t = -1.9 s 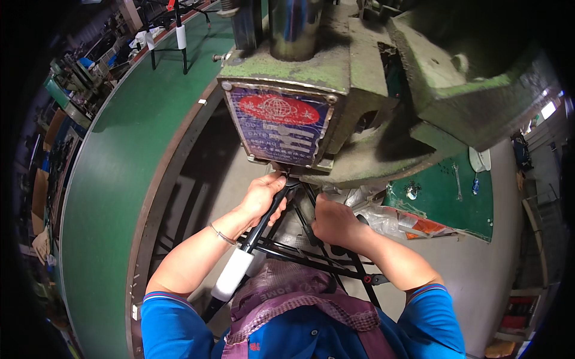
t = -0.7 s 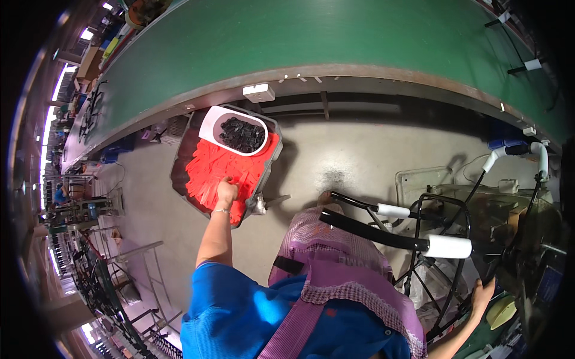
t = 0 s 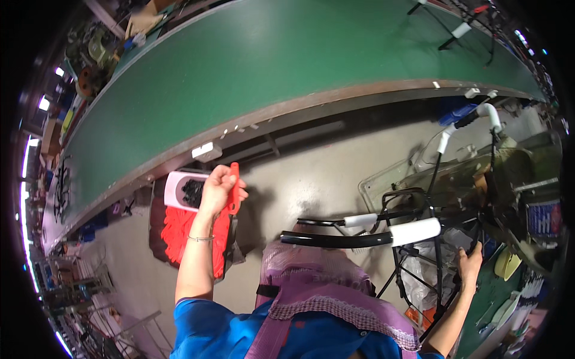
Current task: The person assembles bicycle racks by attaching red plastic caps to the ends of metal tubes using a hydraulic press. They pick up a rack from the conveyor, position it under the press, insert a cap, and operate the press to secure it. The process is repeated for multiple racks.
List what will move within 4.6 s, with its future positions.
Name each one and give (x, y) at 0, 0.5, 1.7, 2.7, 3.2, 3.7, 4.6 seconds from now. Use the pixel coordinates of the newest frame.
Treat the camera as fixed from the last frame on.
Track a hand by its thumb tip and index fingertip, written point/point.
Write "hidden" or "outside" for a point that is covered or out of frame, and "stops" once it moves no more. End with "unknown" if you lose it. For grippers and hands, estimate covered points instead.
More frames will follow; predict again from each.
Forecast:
black tubular frame with white sleeves: (440, 220) (436, 226) (445, 240) (449, 242) (451, 239) (449, 239) (475, 207)
red plastic strip: (234, 187) (437, 225) (498, 211) (497, 213) (501, 213) (498, 215) (507, 211)
left hand: (232, 178)/(234, 177) (378, 182)/(377, 179) (461, 202)/(459, 202) (457, 201)/(449, 200) (456, 201)/(449, 202) (406, 215)/(396, 212) (376, 274)/(388, 248)
right hand: (463, 251)/(475, 240) (451, 255)/(468, 242) (447, 258)/(460, 251) (448, 260)/(456, 256) (447, 261)/(455, 256) (445, 266)/(453, 258) (476, 287)/(499, 272)

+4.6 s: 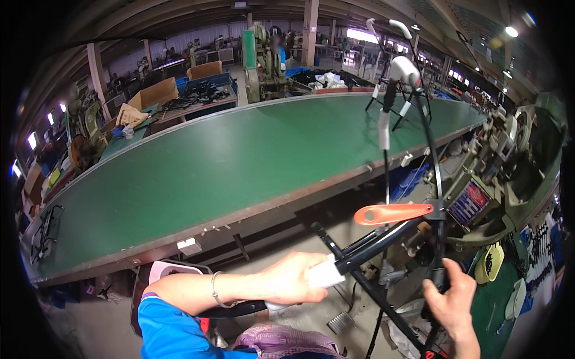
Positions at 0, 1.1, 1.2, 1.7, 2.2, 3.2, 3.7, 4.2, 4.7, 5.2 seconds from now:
black tubular frame with white sleeves: (404, 238) (254, 91) (270, 90) (279, 132) (293, 111) stops
red plastic strip: (393, 214) (216, 93) (229, 88) (235, 86) hidden hidden (285, 79) stops
left hand: (325, 294)/(330, 278) (229, 140)/(225, 131) (243, 136)/(237, 126) (232, 150)/(224, 138) (286, 236)/(287, 223) (292, 259)/(291, 256) (271, 263)/(273, 260) (286, 279)/(287, 274) (283, 280)/(284, 276) (281, 289)/(282, 285)
right hand: (427, 283)/(443, 263) (245, 159)/(243, 150) (290, 221)/(292, 215) (378, 307)/(385, 303) (449, 309)/(459, 312) (458, 302)/(457, 302) (459, 298)/(459, 300) (414, 255)/(419, 249) (410, 250)/(408, 256) (411, 252)/(411, 254)

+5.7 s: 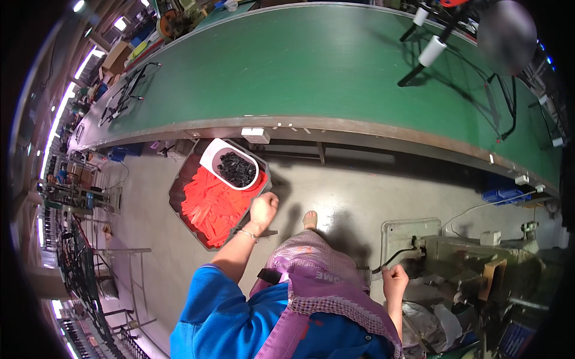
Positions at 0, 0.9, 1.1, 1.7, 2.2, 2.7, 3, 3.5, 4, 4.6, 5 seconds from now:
small black plastic plug: hidden hidden (244, 170) (244, 154) (251, 134) (252, 114) (247, 111) (253, 110) (250, 111) (244, 113) (238, 114)
left hand: (275, 200)/(276, 200) (257, 175)/(256, 175) (247, 170)/(245, 167) (248, 157)/(244, 152) (256, 136)/(250, 134) (254, 116)/(248, 113) (250, 113)/(245, 111) (255, 111)/(249, 110) (254, 111)/(248, 111) (248, 114)/(242, 112) (241, 113)/(236, 111)
right hand: (385, 268)/(392, 277) (347, 185)/(353, 186) (355, 140)/(363, 141) (363, 107)/(371, 102) (360, 118)/(366, 108) (363, 123)/(368, 114) (362, 123)/(368, 116) (368, 122)/(372, 117) (367, 115)/(373, 115) (363, 122)/(366, 117) (357, 121)/(360, 117)

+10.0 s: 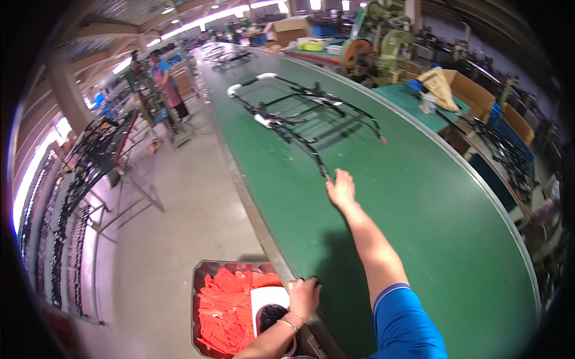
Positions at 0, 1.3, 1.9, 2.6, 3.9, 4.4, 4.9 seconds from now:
black tubular frame with white sleeves: (307, 115) (411, 290) (375, 358) hidden hidden hidden hidden
small black plastic plug: (317, 282) (300, 274) (293, 320) (329, 322) hidden hidden hidden
left hand: (319, 286)/(316, 283) (303, 275)/(299, 272) (294, 322)/(296, 316) (324, 319)/(333, 311) unknown
right hand: (328, 185)/(337, 172) outside (386, 339)/(396, 338) outside unknown

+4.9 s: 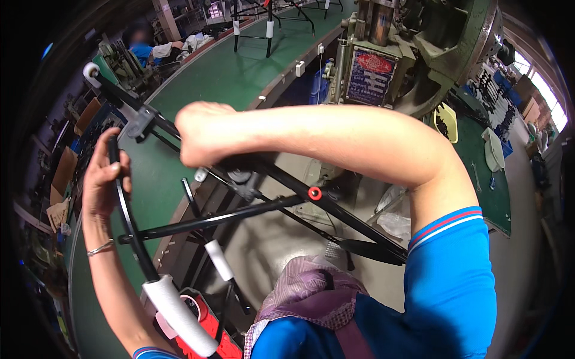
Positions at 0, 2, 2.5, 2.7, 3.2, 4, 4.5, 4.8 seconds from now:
black tubular frame with white sleeves: (229, 197) (353, 235) (349, 207) (348, 192) (354, 191) (353, 197) (349, 199) (351, 202)
left hand: (120, 165)/(120, 128) (336, 207)/(340, 205) (324, 173)/(328, 172) (325, 158)/(330, 158) (341, 145)/(344, 150) (338, 153)/(342, 161) (338, 149)/(343, 154) (338, 150)/(344, 154)
right hand: (200, 151)/(207, 148) (368, 241)/(372, 231) (362, 204)/(364, 194) (363, 189)/(365, 181) (373, 181)/(375, 180) (369, 185)/(369, 185) (367, 182)/(369, 173) (370, 182)/(371, 176)

